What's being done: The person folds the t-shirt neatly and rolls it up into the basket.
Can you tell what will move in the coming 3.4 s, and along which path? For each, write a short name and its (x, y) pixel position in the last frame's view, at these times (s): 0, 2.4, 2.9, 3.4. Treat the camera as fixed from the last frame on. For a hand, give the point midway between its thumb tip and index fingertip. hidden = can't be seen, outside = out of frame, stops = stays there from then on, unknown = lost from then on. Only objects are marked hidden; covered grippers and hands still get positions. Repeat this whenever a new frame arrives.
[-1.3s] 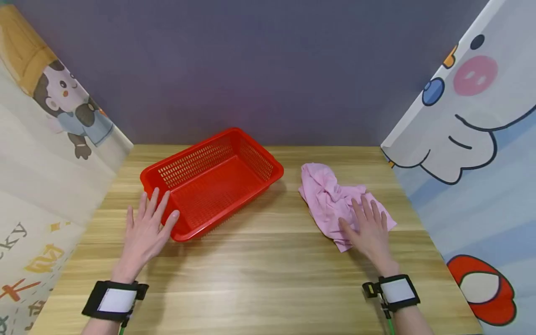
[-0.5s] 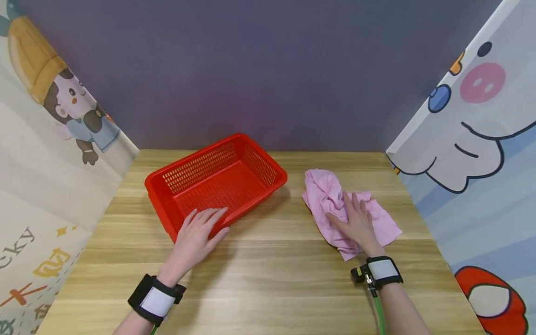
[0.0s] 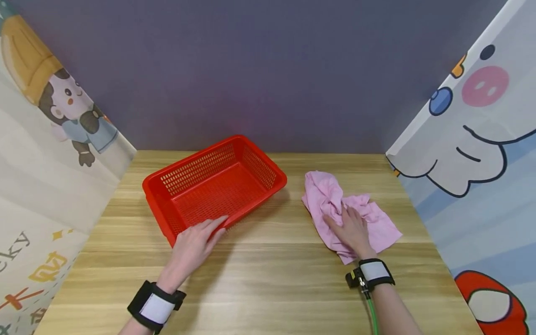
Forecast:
red plastic basket: (214, 189) (134, 196) stops
pink t-shirt: (345, 214) (241, 210) (236, 211) (278, 184)
left hand: (227, 226) (212, 186) (220, 195) (199, 149)
right hand: (338, 211) (327, 201) (278, 231) unknown

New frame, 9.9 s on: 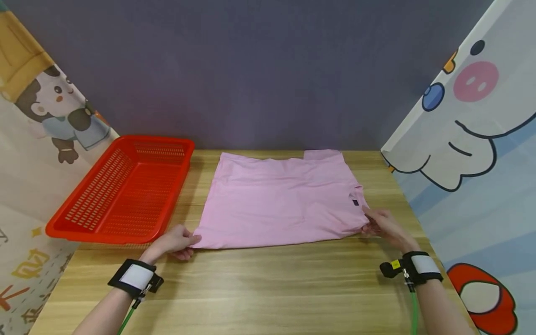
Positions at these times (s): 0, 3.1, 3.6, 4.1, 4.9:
pink t-shirt: (281, 201) (286, 178) (284, 218) stops
left hand: (197, 249) (191, 217) (214, 256) (319, 281) (357, 276)
right hand: (365, 218) (389, 214) (379, 255) (367, 246) (370, 237)

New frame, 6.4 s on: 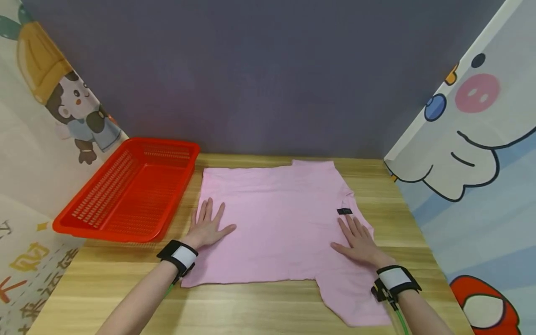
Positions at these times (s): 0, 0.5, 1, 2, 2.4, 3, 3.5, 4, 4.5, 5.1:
left hand: (230, 217) (231, 213) (224, 248) (193, 286) (195, 278) (195, 282) (193, 282) (188, 273) (192, 248) (198, 230)
right hand: (340, 233) (344, 237) (350, 245) (380, 286) (382, 287) (382, 289) (384, 289) (385, 280) (381, 258) (374, 246)

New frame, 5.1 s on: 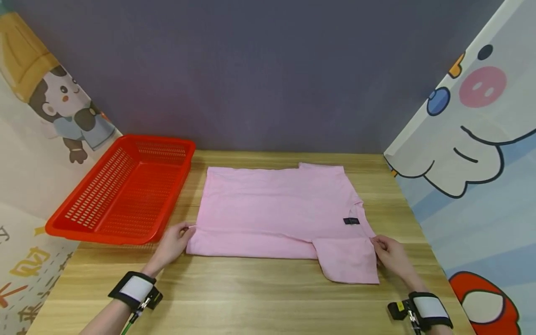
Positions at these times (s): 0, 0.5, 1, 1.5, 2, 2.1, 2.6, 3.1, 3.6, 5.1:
left hand: (195, 230) (196, 228) (193, 225) (196, 222) (197, 223) (198, 224) (199, 229) (210, 228) (214, 228) (229, 225)
right hand: (375, 245) (373, 246) (378, 241) (377, 238) (380, 268) (376, 283) (377, 282) (357, 217) (350, 197) (339, 229)

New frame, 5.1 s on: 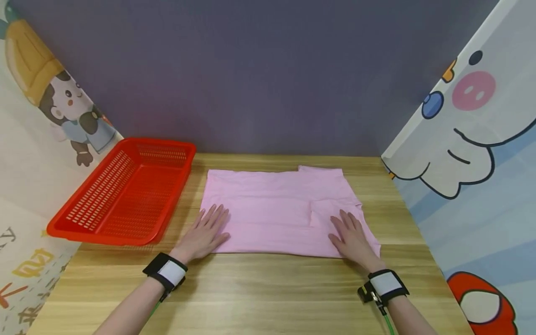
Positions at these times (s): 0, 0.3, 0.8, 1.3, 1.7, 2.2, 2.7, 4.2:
pink t-shirt: (284, 212) (284, 213) (282, 222) (281, 229) stops
left hand: (228, 226) (229, 230) (227, 242) (221, 227) (205, 189) (203, 182) (205, 180) (207, 177)
right hand: (337, 230) (330, 232) (330, 242) (336, 238) (348, 201) (347, 190) (348, 185) (350, 185)

